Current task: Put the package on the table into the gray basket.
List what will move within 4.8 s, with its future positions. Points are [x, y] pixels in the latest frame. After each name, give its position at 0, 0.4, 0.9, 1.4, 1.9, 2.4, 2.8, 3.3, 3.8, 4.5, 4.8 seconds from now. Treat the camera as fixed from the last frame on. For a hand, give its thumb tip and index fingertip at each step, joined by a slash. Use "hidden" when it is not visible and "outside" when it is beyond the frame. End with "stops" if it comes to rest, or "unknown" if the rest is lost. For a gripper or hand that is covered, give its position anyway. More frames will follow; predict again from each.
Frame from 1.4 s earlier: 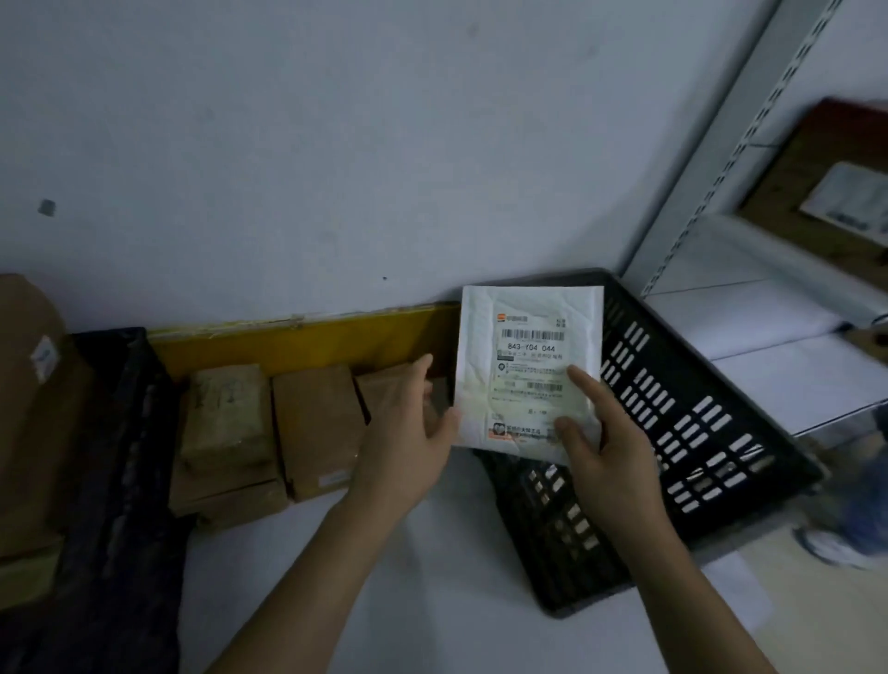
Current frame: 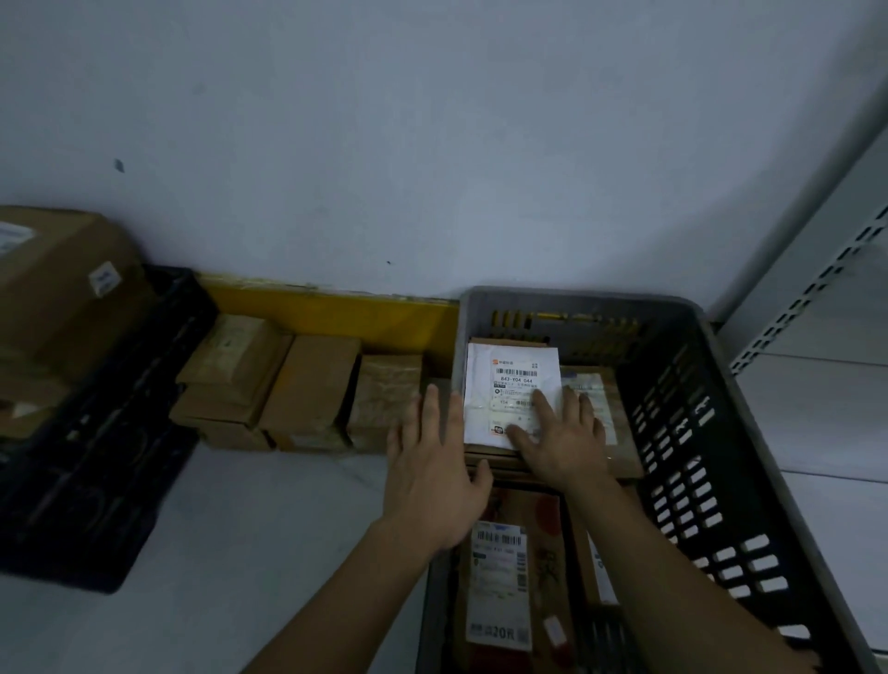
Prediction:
small taped box with red stamp: [230, 357] [230, 357] [230, 357] [240, 351] [234, 346] [244, 377] [218, 376] [239, 382] [407, 399] [641, 395] [617, 382]
left hand: [487, 455]/[451, 387] [418, 435]/[383, 389] [273, 416]/[253, 376] [264, 387]/[232, 352] [200, 355]/[210, 337] [195, 388]/[203, 362] [205, 372]/[199, 328] [214, 372]/[227, 335] [299, 379]/[343, 341] [523, 452]/[486, 389] [522, 445]/[481, 381]
right hand: [509, 425]/[540, 390] [509, 387]/[537, 359] [317, 396]/[362, 365] [265, 426]/[311, 393] [262, 401]/[310, 382] [194, 418]/[275, 364] [197, 412]/[260, 368] [233, 414]/[276, 363] [406, 450]/[481, 399] [661, 410]/[692, 386] [633, 388]/[660, 373]

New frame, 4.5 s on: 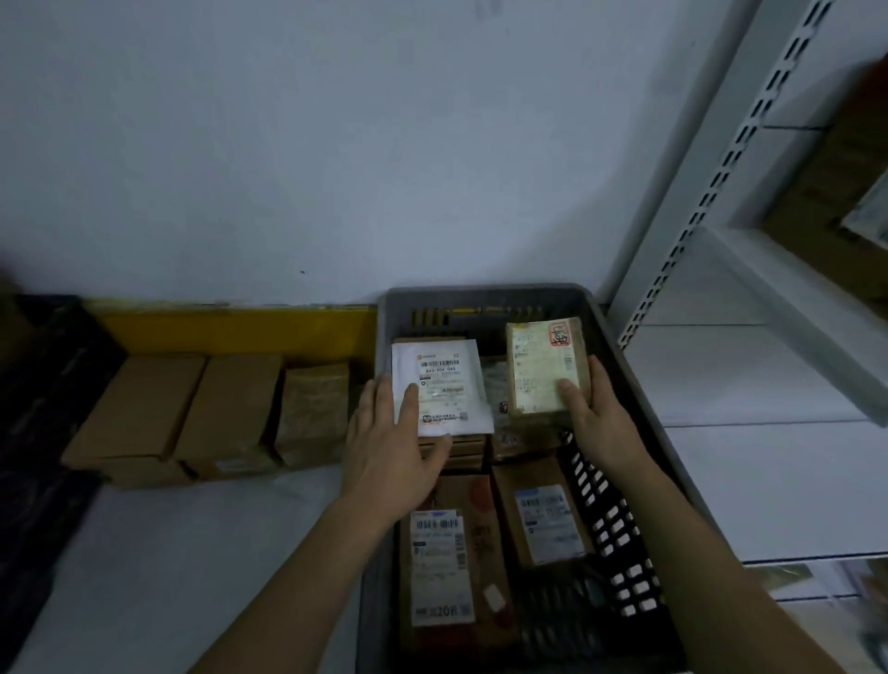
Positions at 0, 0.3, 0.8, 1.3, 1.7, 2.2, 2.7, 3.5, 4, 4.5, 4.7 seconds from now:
small taped box with red stamp: [545, 370] [528, 364] [509, 356] [513, 358] [524, 358] stops
tape-wrapped box with pale label: [314, 411] [314, 411] [314, 411] [314, 411] [314, 411] [314, 411] [314, 411] [314, 411] [313, 406] [267, 376] [230, 377]
left hand: [448, 434]/[409, 383] [447, 430]/[404, 376] [444, 429]/[396, 375] [442, 431]/[396, 379] [434, 427]/[393, 381] [282, 467]/[249, 421] [200, 485]/[174, 436] [258, 462]/[245, 423] [253, 473]/[247, 432] [260, 406]/[259, 382] [227, 392]/[235, 374]
right hand: [561, 379]/[586, 357] [541, 366]/[563, 352] [523, 355]/[535, 344] [517, 366]/[535, 340] [505, 375]/[528, 348] [389, 383]/[427, 344] [269, 445]/[321, 403] [280, 445]/[330, 419] [278, 456]/[328, 433] [231, 444]/[296, 402] [188, 455]/[264, 401]

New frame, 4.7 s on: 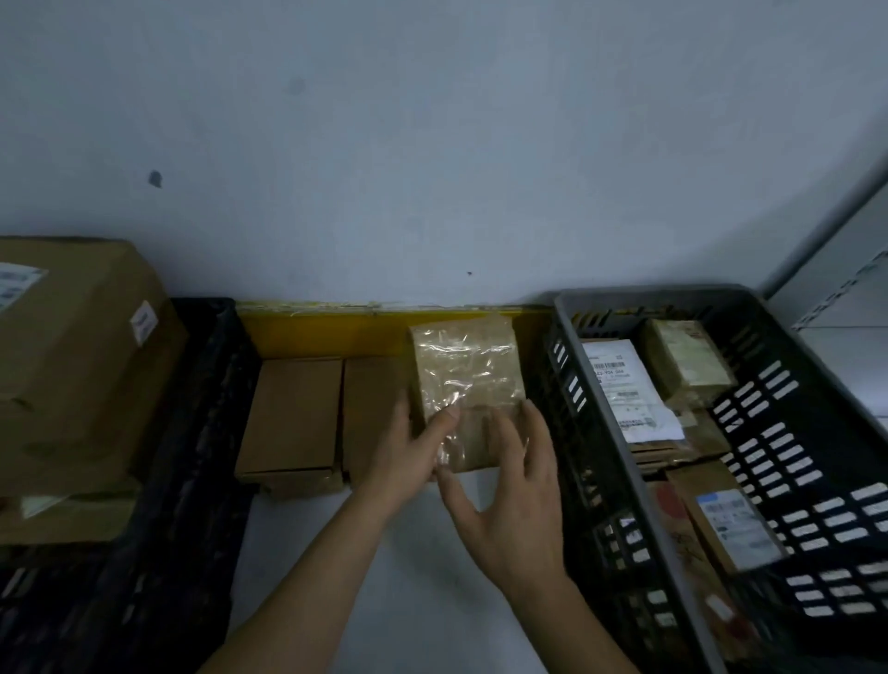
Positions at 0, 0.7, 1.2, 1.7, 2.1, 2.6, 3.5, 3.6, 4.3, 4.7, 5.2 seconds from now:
tape-wrapped box with pale label: [468, 391] [465, 386] [455, 382] [461, 383] [472, 396] [730, 427] [656, 359] [629, 357] stops
left hand: [457, 406]/[433, 382] [470, 412]/[450, 388] [421, 416]/[418, 403] [389, 417]/[388, 393] [433, 421]/[424, 381] [657, 434]/[664, 428] [661, 479]/[601, 417] [657, 478]/[598, 418] [624, 461]/[548, 413] [441, 480]/[388, 436] [362, 456]/[329, 417]
right hand: [441, 475]/[495, 415] [439, 482]/[511, 405] [494, 452]/[531, 400] [495, 446]/[503, 413] [503, 457]/[529, 411] [790, 477]/[790, 417] [695, 365]/[681, 348] [666, 359]/[654, 345] [647, 353]/[652, 318] [515, 394]/[525, 344] [424, 435]/[450, 393]

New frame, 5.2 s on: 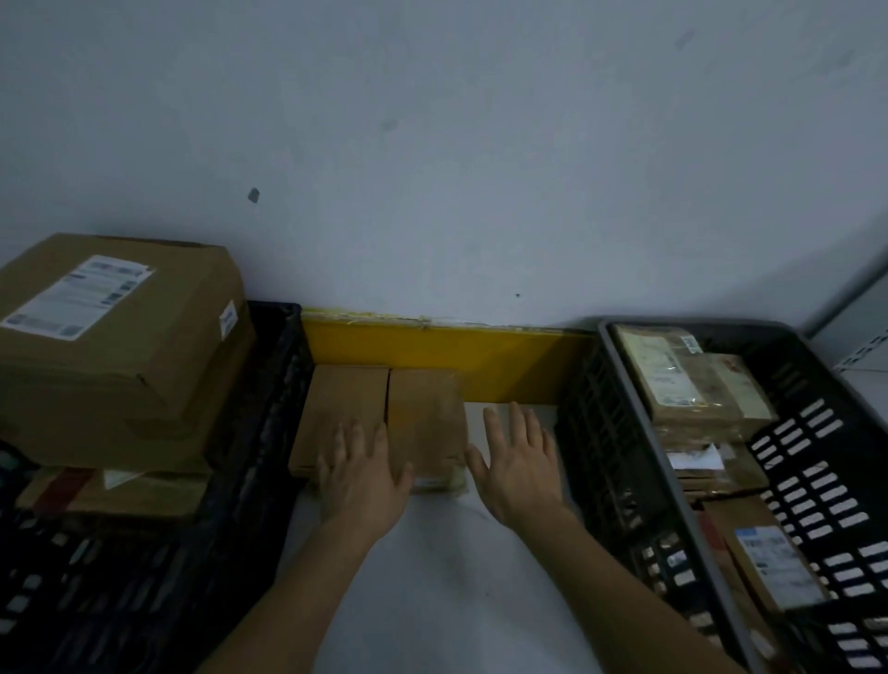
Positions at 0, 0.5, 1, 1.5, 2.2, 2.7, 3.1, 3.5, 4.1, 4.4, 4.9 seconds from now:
cardboard box with orange tape: [426, 424] [426, 424] [449, 438] [470, 447] [485, 464] [468, 484] [467, 455] [475, 430] [462, 490] [456, 509] [493, 408]
left hand: [408, 460]/[377, 421] [417, 476]/[403, 452] [429, 489]/[418, 484] [451, 466]/[446, 486] [480, 485]/[468, 503] [441, 515]/[439, 540] [407, 490]/[417, 480] [462, 455]/[456, 444] [436, 481]/[463, 419] [451, 461]/[480, 401] [455, 438]/[465, 424]
right hand: [468, 444]/[492, 407] [446, 472]/[458, 445] [471, 476]/[486, 490] [460, 511]/[462, 492] [501, 510]/[500, 514] [528, 502]/[539, 478] [503, 479]/[517, 471] [506, 475]/[526, 454] [499, 456]/[497, 399] [493, 505]/[480, 426] [535, 433]/[502, 433]

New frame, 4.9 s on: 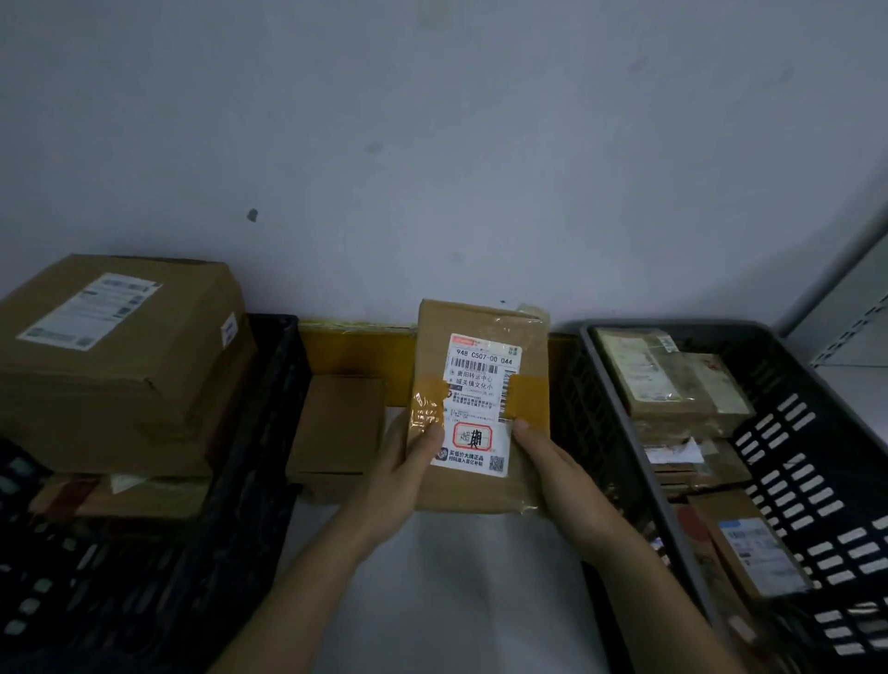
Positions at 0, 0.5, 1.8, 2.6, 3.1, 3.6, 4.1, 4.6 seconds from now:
cardboard box with orange tape: [480, 407] [640, 425] [710, 563] [724, 553] stops
flat brown box with handwriting: [337, 427] [337, 427] [337, 427] [337, 427] [337, 427] [341, 423] [346, 411] [386, 397]
left hand: [441, 433]/[451, 420] [600, 450]/[610, 429] [686, 527]/[650, 478] [469, 531]/[426, 485] [390, 491]/[334, 449] [386, 460]/[329, 441] [384, 455]/[325, 420] [336, 432]/[378, 426]
right hand: [515, 426]/[486, 429] [682, 462]/[665, 443] [731, 579]/[735, 490] [563, 521]/[563, 450] [416, 511]/[438, 459] [426, 497]/[444, 457] [427, 487]/[446, 457] [406, 450]/[419, 421]

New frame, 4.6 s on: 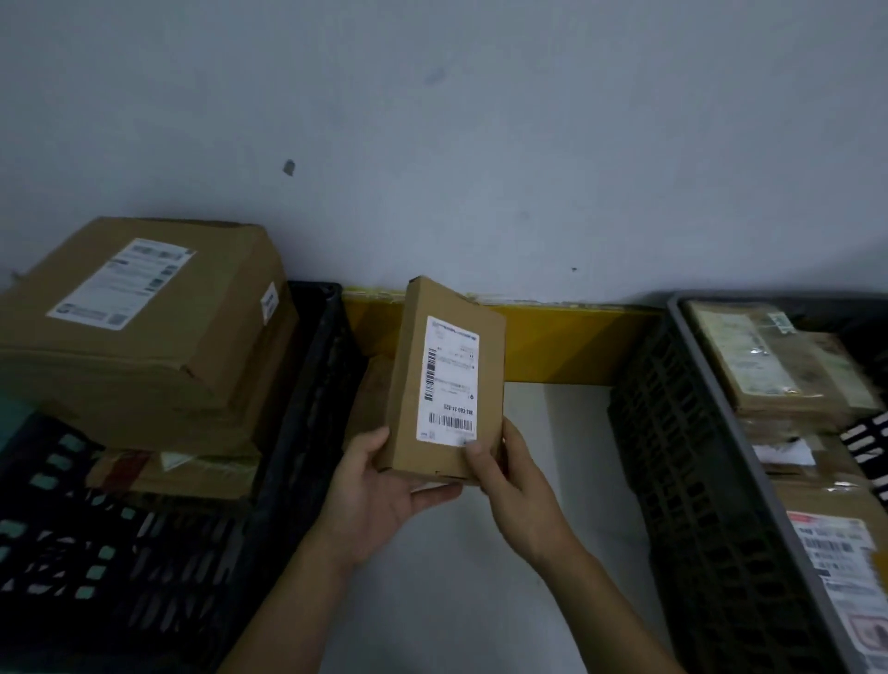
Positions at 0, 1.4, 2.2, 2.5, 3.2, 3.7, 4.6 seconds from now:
flat brown box with handwriting: [445, 384] [504, 428] [806, 494] outside outside outside outside
left hand: [391, 423]/[435, 414] [453, 401]/[456, 382] [696, 448]/[664, 383] [849, 522]/[792, 440] [886, 546]/[797, 467] [856, 539]/[783, 471] [799, 498]/[719, 432]
right hand: [469, 446]/[481, 409] [559, 468]/[598, 395] [880, 569]/outside outside outside outside outside

